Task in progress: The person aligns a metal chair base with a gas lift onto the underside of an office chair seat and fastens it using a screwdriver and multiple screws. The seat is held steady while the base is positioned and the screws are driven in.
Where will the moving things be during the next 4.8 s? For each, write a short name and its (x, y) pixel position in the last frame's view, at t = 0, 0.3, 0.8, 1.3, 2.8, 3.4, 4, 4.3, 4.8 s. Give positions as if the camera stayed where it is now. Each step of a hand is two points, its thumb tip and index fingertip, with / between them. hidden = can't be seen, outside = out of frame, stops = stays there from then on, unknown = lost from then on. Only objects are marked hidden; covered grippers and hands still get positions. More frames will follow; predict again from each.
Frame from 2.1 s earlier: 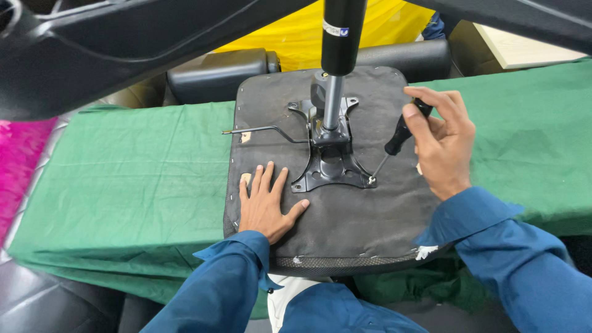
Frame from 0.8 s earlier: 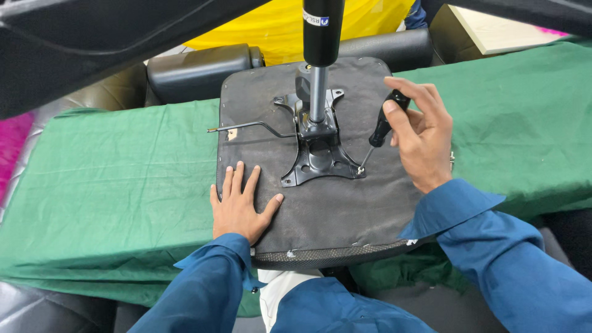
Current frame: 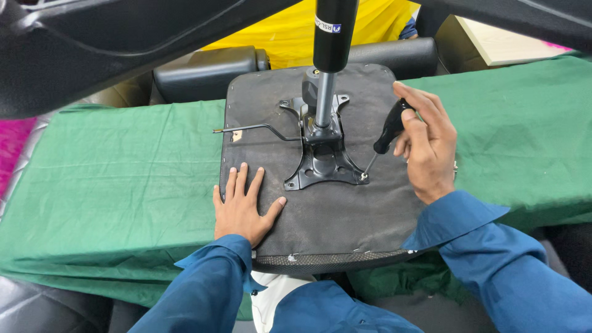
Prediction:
right hand: (407, 114)/(397, 87) (392, 111)/(394, 91) (409, 112)/(403, 89) (409, 110)/(402, 82) (397, 112)/(401, 93) (401, 112)/(401, 97) (403, 115)/(406, 95) (413, 114)/(407, 90) (407, 111)/(403, 91)

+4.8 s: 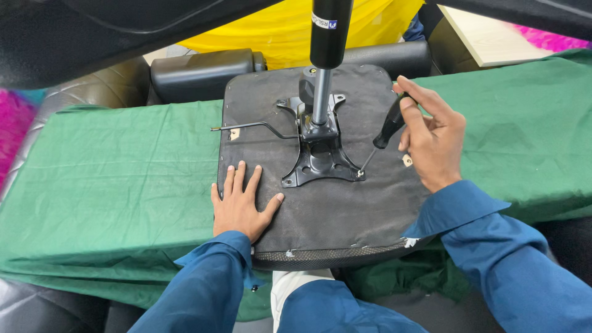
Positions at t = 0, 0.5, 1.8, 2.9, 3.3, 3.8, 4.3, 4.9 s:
right hand: (403, 104)/(399, 84) (406, 107)/(401, 82) (394, 100)/(389, 89) (397, 106)/(391, 87) (389, 105)/(390, 84) (384, 102)/(381, 86) (392, 97)/(389, 83) (399, 100)/(393, 87)

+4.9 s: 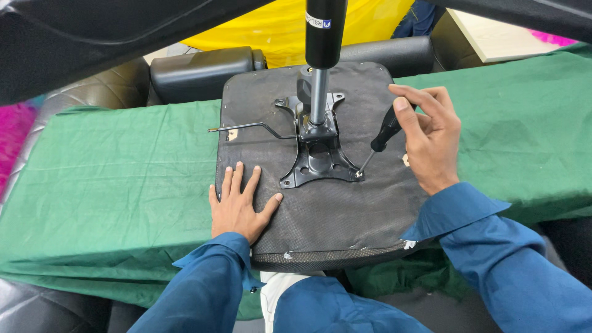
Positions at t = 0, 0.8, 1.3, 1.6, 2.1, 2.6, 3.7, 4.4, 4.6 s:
right hand: (399, 102)/(392, 88) (407, 114)/(401, 88) (408, 116)/(399, 93) (398, 111)/(394, 93) (390, 108)/(388, 92) (395, 110)/(393, 92) (396, 114)/(399, 92) (405, 111)/(399, 88) (394, 111)/(394, 91)

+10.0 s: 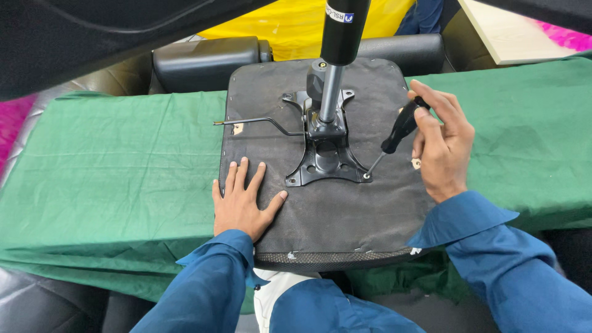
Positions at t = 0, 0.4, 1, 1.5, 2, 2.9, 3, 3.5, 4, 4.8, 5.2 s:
right hand: (418, 113)/(413, 88) (412, 112)/(408, 89) (420, 111)/(414, 89) (420, 112)/(412, 88) (418, 113)/(411, 87) (406, 111)/(406, 93) (397, 107)/(399, 91) (402, 114)/(402, 93) (411, 109)/(406, 89) (400, 113)/(403, 97) (406, 118)/(404, 92)

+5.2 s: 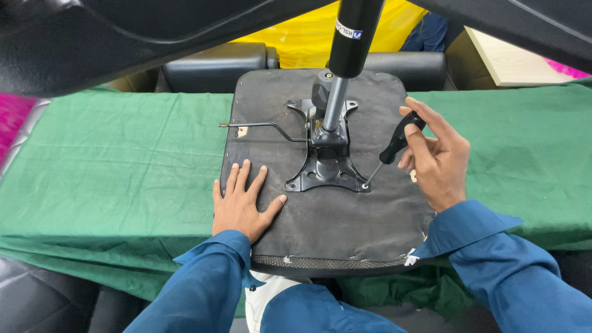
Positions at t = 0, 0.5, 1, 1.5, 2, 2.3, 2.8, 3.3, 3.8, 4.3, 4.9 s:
black-handled screwdriver: (394, 148) (395, 148) (421, 117) (381, 147) stops
silver screw: hidden hidden hidden (448, 160) (448, 160) (449, 161) (449, 163) (462, 144) (314, 173) (298, 185) (298, 184)
left hand: (283, 199)/(263, 167) (283, 199)/(263, 166) (283, 199)/(263, 166) (284, 198)/(263, 166) (284, 198)/(264, 166) (284, 198)/(263, 166) (284, 198)/(264, 166) (284, 198)/(264, 166) (280, 195)/(263, 171) (299, 191)/(294, 179) (302, 187)/(293, 185)
right hand: (409, 129)/(408, 104) (413, 129)/(410, 103) (443, 107)/(461, 95) (382, 176)/(398, 166) (452, 154)/(451, 147) (440, 165)/(438, 150) (454, 164)/(459, 154) (468, 149)/(467, 141) (311, 177)/(308, 162) (301, 184)/(294, 169) (361, 158)/(362, 146)

